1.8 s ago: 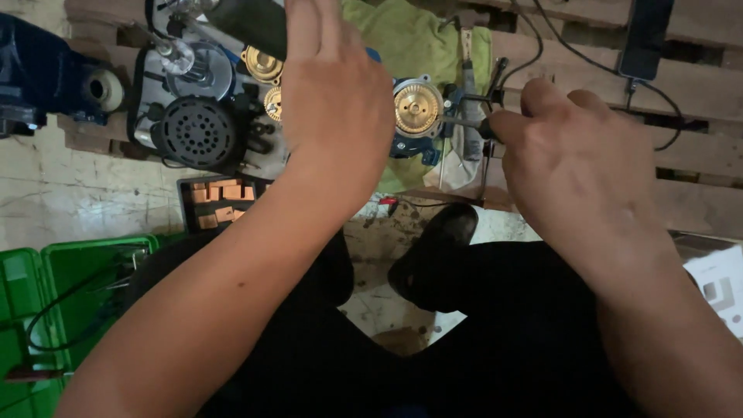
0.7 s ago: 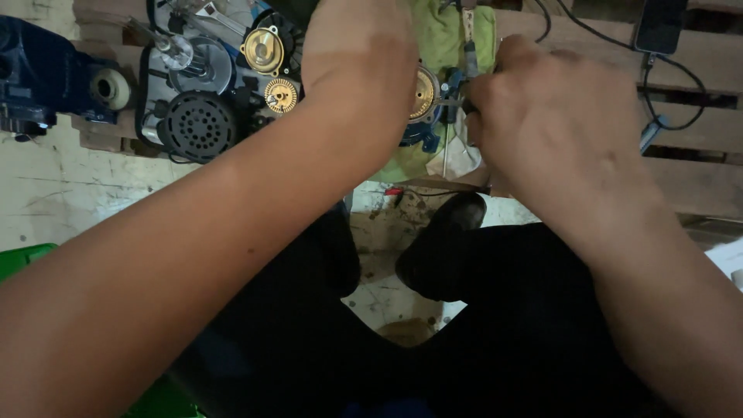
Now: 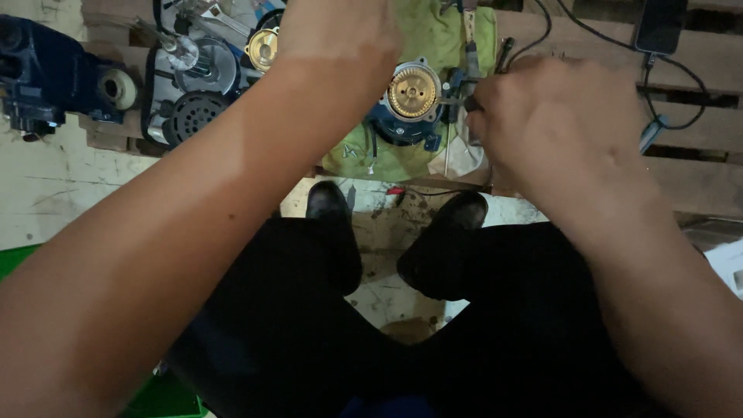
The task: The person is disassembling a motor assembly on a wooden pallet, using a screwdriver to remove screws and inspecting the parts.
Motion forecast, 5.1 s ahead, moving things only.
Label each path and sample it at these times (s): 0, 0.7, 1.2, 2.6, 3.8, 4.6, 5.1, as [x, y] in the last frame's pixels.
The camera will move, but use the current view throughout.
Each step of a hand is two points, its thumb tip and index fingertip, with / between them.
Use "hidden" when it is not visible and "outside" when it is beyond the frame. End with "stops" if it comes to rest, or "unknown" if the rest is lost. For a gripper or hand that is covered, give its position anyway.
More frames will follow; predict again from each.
small dark-handled screwdriver: [469, 102] [490, 82] [498, 78] [475, 125] [474, 97] [483, 107] [488, 113]
long black-handled screwdriver: hidden hidden hidden [244, 23] hidden hidden [316, 9]
left hand: [334, 44]/[357, 80] [357, 73]/[372, 99] [343, 45]/[378, 68] [295, 61]/[321, 96] [364, 49]/[377, 75] [366, 65]/[383, 81] [311, 44]/[301, 8]
right hand: [479, 110]/[510, 122] [491, 79]/[515, 63] [504, 85]/[536, 59] [488, 140]/[516, 144] [484, 98]/[520, 128] [464, 80]/[506, 93] [497, 132]/[516, 131]

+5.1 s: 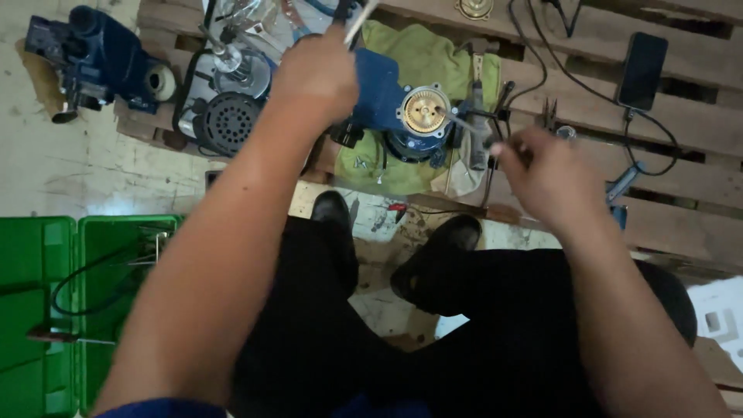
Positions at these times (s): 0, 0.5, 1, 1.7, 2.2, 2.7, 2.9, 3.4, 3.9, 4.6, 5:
small dark-handled screwdriver: [485, 135] [470, 148] [481, 152] [531, 131] [518, 166] stops
long black-handled screwdriver: [348, 37] [355, 35] [360, 38] [360, 21] [463, 35] [541, 99] [563, 149] [534, 151] stops
left hand: [342, 63]/[336, 35] [392, 52]/[337, 34] [402, 53]/[343, 39] [383, 45]/[348, 19] [445, 63]/[448, 51] [479, 110]/[461, 102] [432, 93]/[431, 99] [426, 99]/[425, 108] [416, 105]/[416, 116] [408, 107]/[417, 114] [401, 109]/[421, 114]
right hand: [492, 150]/[508, 152] [476, 168]/[487, 169] [479, 161]/[500, 165] [522, 139]/[528, 147] [526, 148]/[540, 144] [540, 129]/[540, 141] [552, 167]/[560, 176] [543, 169]/[547, 173] [537, 164]/[540, 166] [531, 158]/[536, 161] [529, 156]/[535, 159]

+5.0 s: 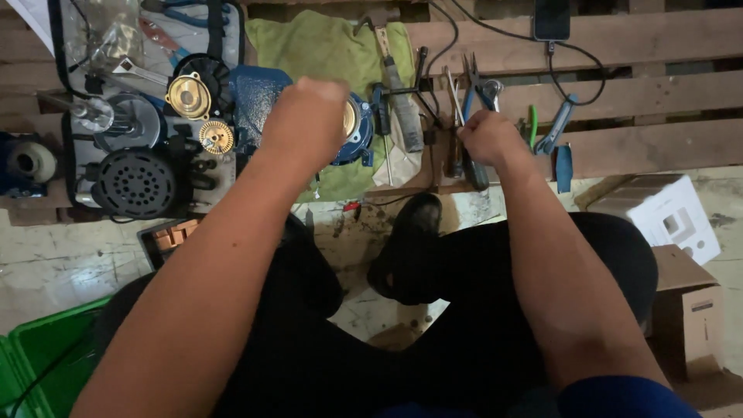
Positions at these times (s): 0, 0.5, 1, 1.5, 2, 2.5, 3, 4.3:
blue-handled needle-nose pliers: [475, 89] [475, 89] [475, 89] [475, 89] [475, 89] [475, 89] [475, 88] [383, 130]
left hand: [306, 126]/[331, 124] [335, 113]/[331, 109] [332, 116]/[321, 116] [339, 127]/[324, 123] [329, 123]/[324, 116] [310, 100]/[301, 95] [268, 120]/[288, 81] [319, 156]/[319, 91]
right hand: [461, 128]/[469, 127] [455, 129]/[456, 129] [456, 134]/[455, 134] [459, 136]/[462, 134] [529, 81]/[533, 91] [471, 111]/[475, 109] [465, 98]/[487, 88] [394, 146]/[415, 142]

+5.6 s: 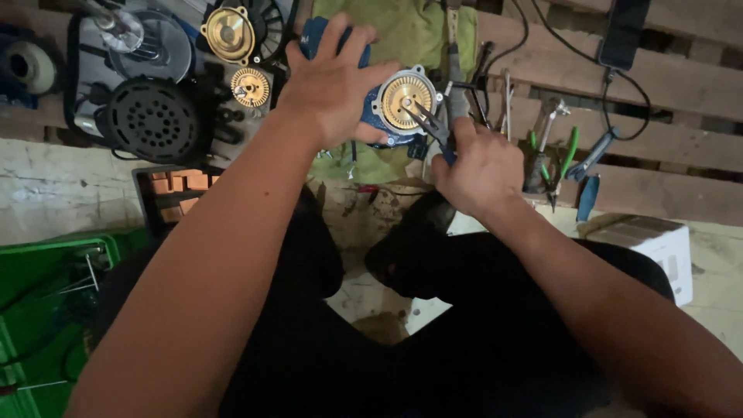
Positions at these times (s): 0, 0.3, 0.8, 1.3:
right hand: [440, 158]/[460, 141] [450, 154]/[466, 136] [458, 143]/[472, 119] [456, 148]/[469, 130]

